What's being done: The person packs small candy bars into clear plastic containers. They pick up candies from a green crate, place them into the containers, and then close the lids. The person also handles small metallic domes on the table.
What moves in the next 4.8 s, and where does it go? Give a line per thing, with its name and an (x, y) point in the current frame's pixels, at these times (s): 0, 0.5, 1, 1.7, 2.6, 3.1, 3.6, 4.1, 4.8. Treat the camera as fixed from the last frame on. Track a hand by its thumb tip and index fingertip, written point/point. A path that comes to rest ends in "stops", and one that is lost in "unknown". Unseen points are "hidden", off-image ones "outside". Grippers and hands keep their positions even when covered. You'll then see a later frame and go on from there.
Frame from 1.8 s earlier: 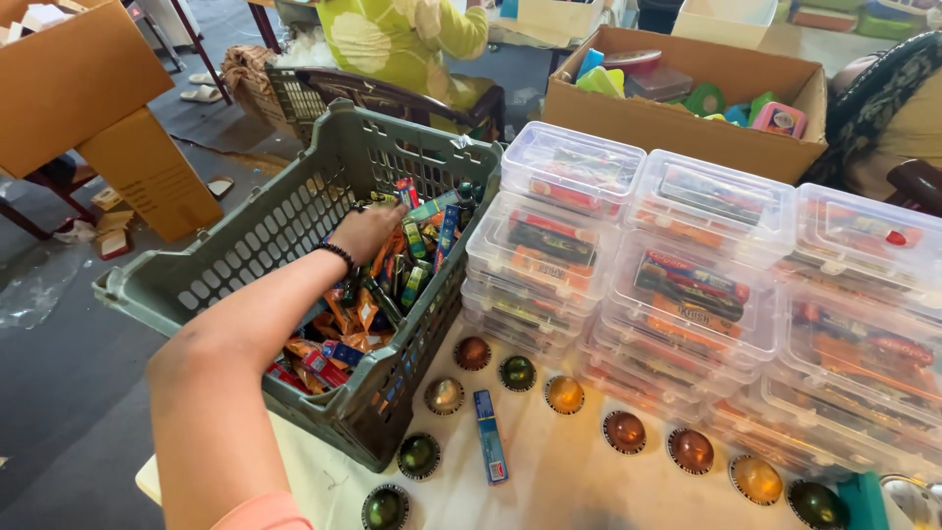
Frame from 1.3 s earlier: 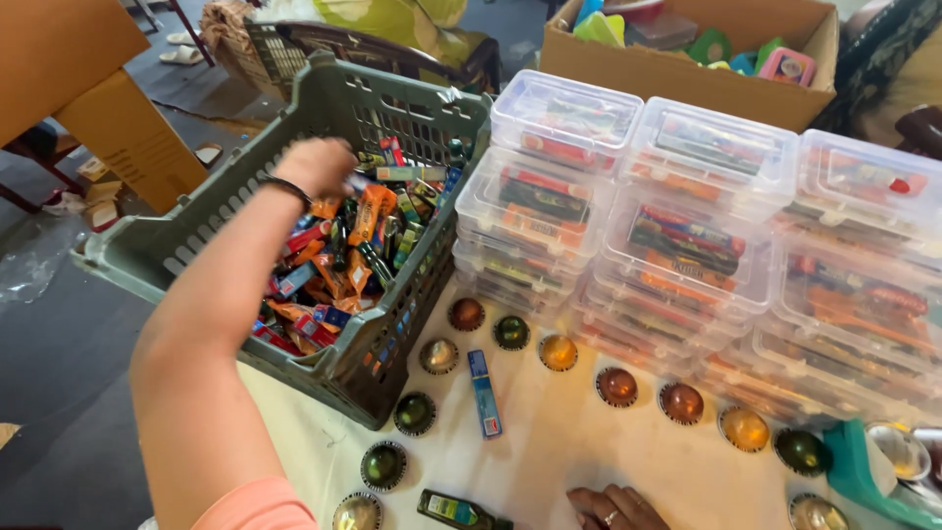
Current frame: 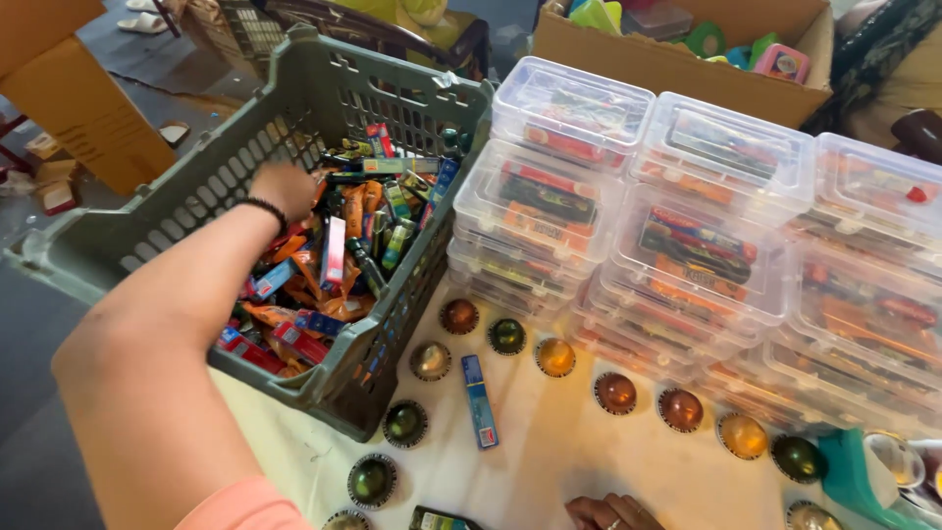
orange soap packet: (316, 188) (311, 172) (323, 85) (504, 364) (591, 408) (591, 408) (591, 408) (602, 412) (608, 438)
left hand: (302, 201)/(294, 196) (312, 199)/(302, 196) (303, 80)/(300, 82) (522, 332)/(509, 341) (518, 316)/(520, 311) (540, 446)/(578, 427) (597, 423)/(568, 364) (598, 437)/(581, 399) (598, 462)/(622, 431)

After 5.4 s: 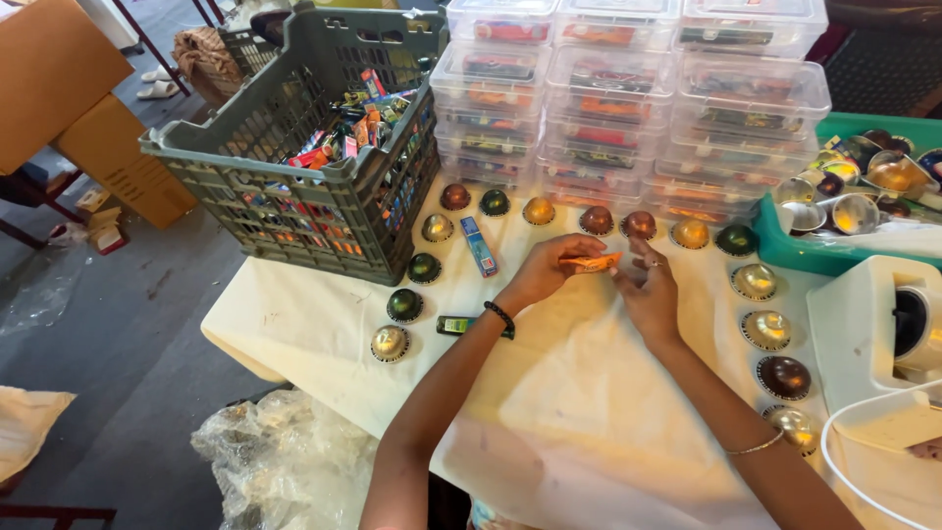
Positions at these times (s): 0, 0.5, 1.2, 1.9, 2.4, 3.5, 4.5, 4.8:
orange soap packet: (592, 262) (601, 266) (595, 268) (600, 265) (609, 274) (603, 274) stops
left hand: (577, 270)/(600, 247) (580, 258)/(584, 243) (580, 279)/(584, 260) (581, 266)/(590, 249) (587, 282)/(595, 259) (580, 278)/(573, 293) (585, 270)/(574, 298) (588, 273)/(583, 289)
right hand: (613, 270)/(630, 240) (608, 271)/(615, 265) (603, 273)/(611, 267) (614, 279)/(616, 269) (619, 282)/(620, 278) (606, 288)/(606, 279) (610, 285)/(602, 290) (610, 287)/(600, 291)

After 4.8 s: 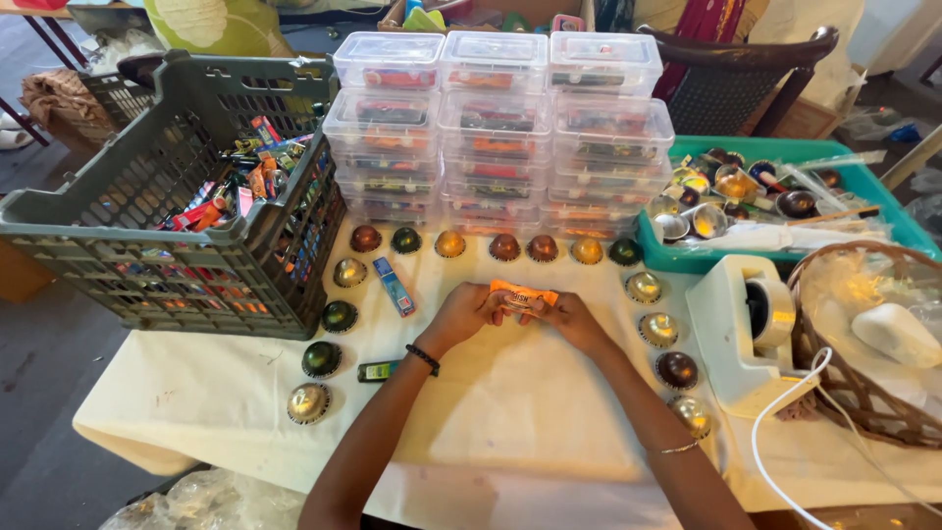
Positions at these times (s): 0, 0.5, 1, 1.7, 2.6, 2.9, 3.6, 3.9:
orange soap packet: (523, 296) (523, 293) (524, 296) (525, 318) (538, 305) (541, 309) (533, 306) (533, 308)
left hand: (509, 294)/(507, 309) (504, 283)/(508, 313) (503, 293)/(503, 313) (514, 310)/(507, 330) (528, 312)/(520, 312) (530, 324)/(525, 311) (523, 315)/(517, 320) (507, 310)/(522, 309)
right hand: (530, 304)/(522, 309) (533, 292)/(545, 329) (540, 308)/(546, 336) (535, 315)/(536, 337) (544, 322)/(542, 320) (552, 320)/(540, 321) (539, 321)/(540, 324) (536, 329)/(539, 322)

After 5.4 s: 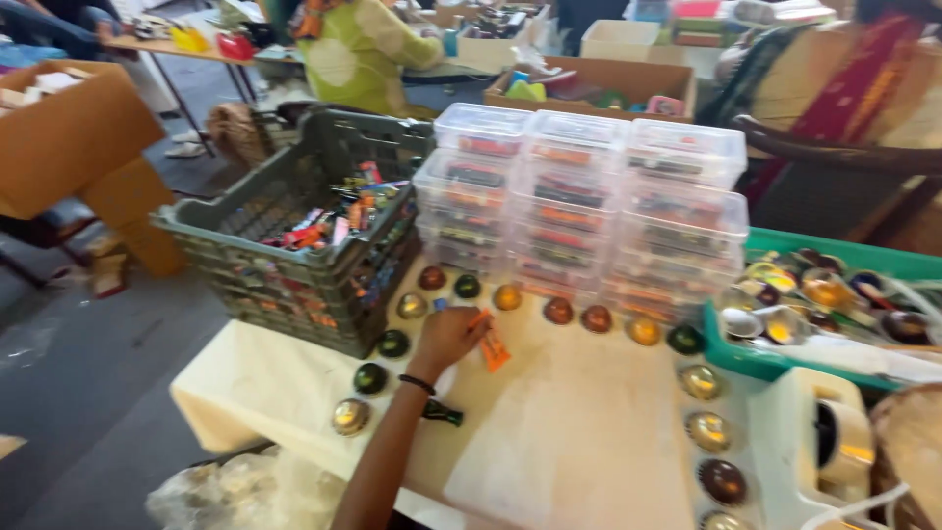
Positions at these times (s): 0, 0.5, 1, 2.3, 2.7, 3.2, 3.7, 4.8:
orange soap packet: (490, 344) (518, 346) (509, 341) stops
small dark green bottle: (439, 412) (439, 412) (439, 412) (439, 412) (439, 412) (439, 412) (439, 412) (520, 398)
left hand: (490, 321)/(471, 329) (498, 333)/(493, 339) (597, 457)/(602, 432) (691, 519)/(694, 488) unknown

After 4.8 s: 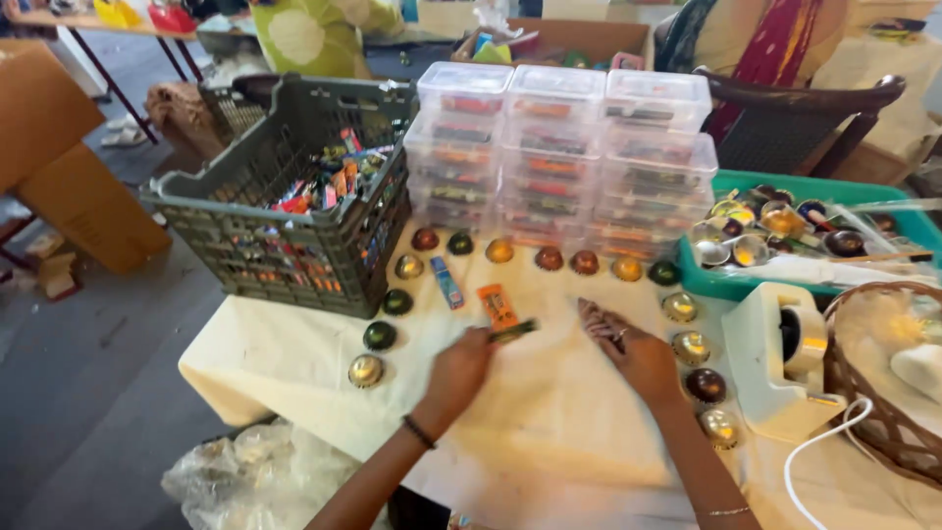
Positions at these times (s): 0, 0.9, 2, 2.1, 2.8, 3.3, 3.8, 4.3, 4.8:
small dark green bottle: (508, 333) (599, 320) (588, 285) (590, 282) (608, 291) stops
pink wiping cloth: (599, 321) (607, 286) (596, 277) (593, 275) (609, 287) (612, 288) (605, 285) (607, 287) (612, 297)
left hand: (493, 349)/(490, 338) (599, 323)/(606, 304) (589, 300)/(599, 283) (588, 298)/(597, 289) (592, 310)/(602, 281) (608, 319)/(609, 296) (606, 336)/(589, 318) stops
right hand: (598, 340)/(607, 316) (612, 313)/(612, 299) (585, 292)/(601, 253) (582, 285)/(623, 249) (614, 275)/(616, 267) (620, 270)/(614, 278) (608, 276)/(606, 270) (615, 273)/(602, 268) (624, 272)/(604, 268)

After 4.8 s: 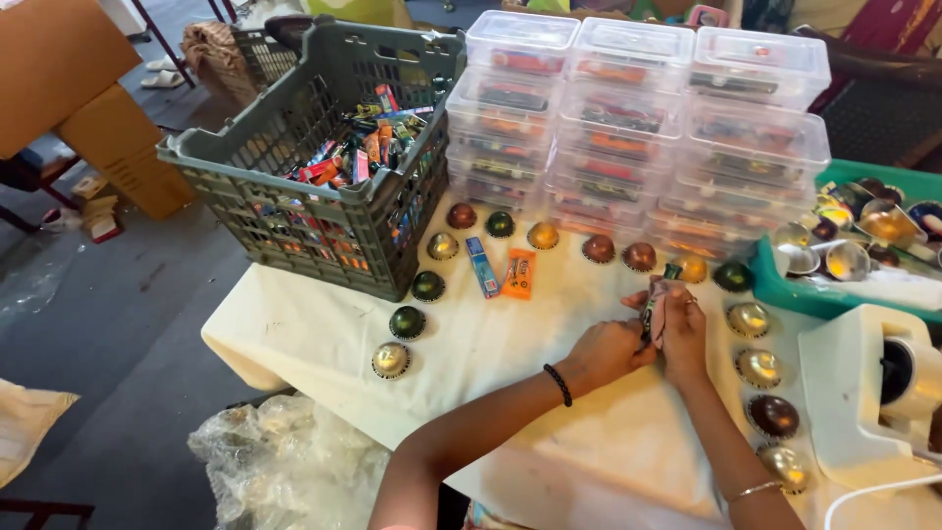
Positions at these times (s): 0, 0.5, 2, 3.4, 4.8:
small dark green bottle: (656, 305) (644, 304) (590, 373) (590, 373) (591, 279)
pink wiping cloth: (658, 314) (658, 313) (644, 294) (623, 298) (601, 280)
left hand: (652, 348)/(631, 339) (646, 347)/(630, 358) (639, 310)/(638, 304) (610, 293)/(628, 274) (587, 275)/(600, 271)
right hand: (676, 289)/(652, 280) (686, 283)/(640, 285) (668, 296)/(682, 299) (629, 323)/(647, 281) (595, 315)/(595, 265)

